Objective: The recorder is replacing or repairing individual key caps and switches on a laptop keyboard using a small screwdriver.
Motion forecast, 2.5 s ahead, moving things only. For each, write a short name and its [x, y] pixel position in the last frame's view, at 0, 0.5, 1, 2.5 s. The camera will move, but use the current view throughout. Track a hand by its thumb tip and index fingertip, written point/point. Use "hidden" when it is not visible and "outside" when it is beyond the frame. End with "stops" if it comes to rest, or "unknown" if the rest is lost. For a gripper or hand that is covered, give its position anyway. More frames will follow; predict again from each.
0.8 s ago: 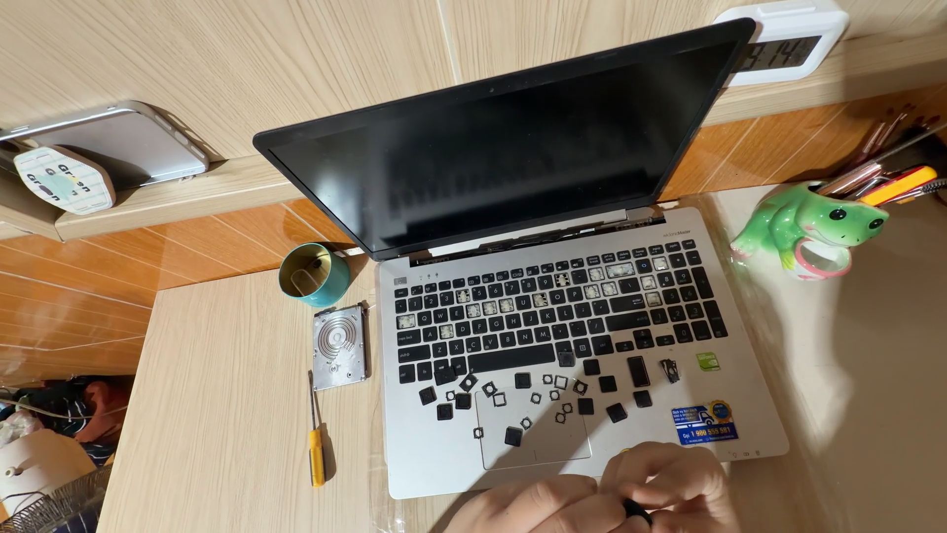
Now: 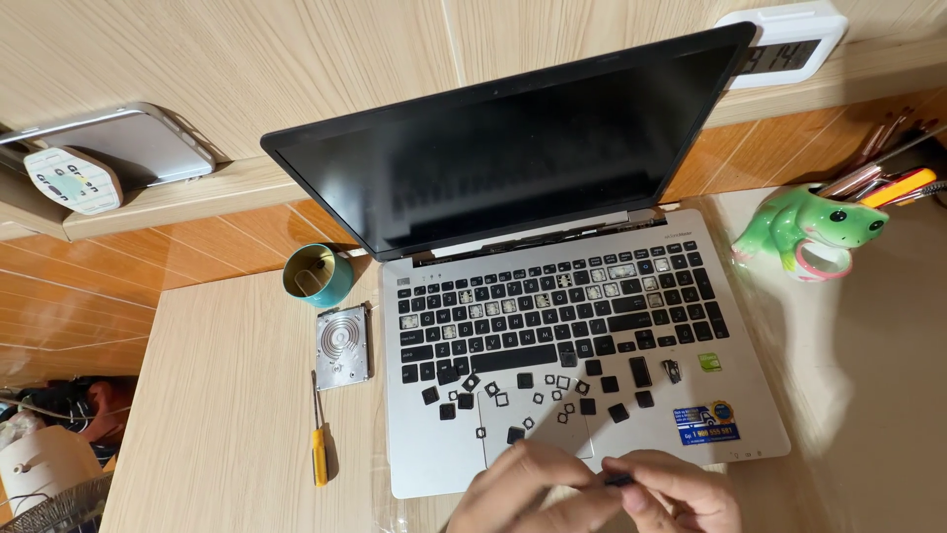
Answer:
small black key cap: [616, 478] [635, 412] [619, 387] [615, 361]
left hand: [619, 521]/[621, 498] [619, 424]/[619, 417] [601, 383]/[589, 381] [603, 362]/[610, 354]
right hand: [631, 493]/[620, 468] [649, 421]/[645, 408] [639, 403]/[641, 387] [638, 379]/[631, 362]

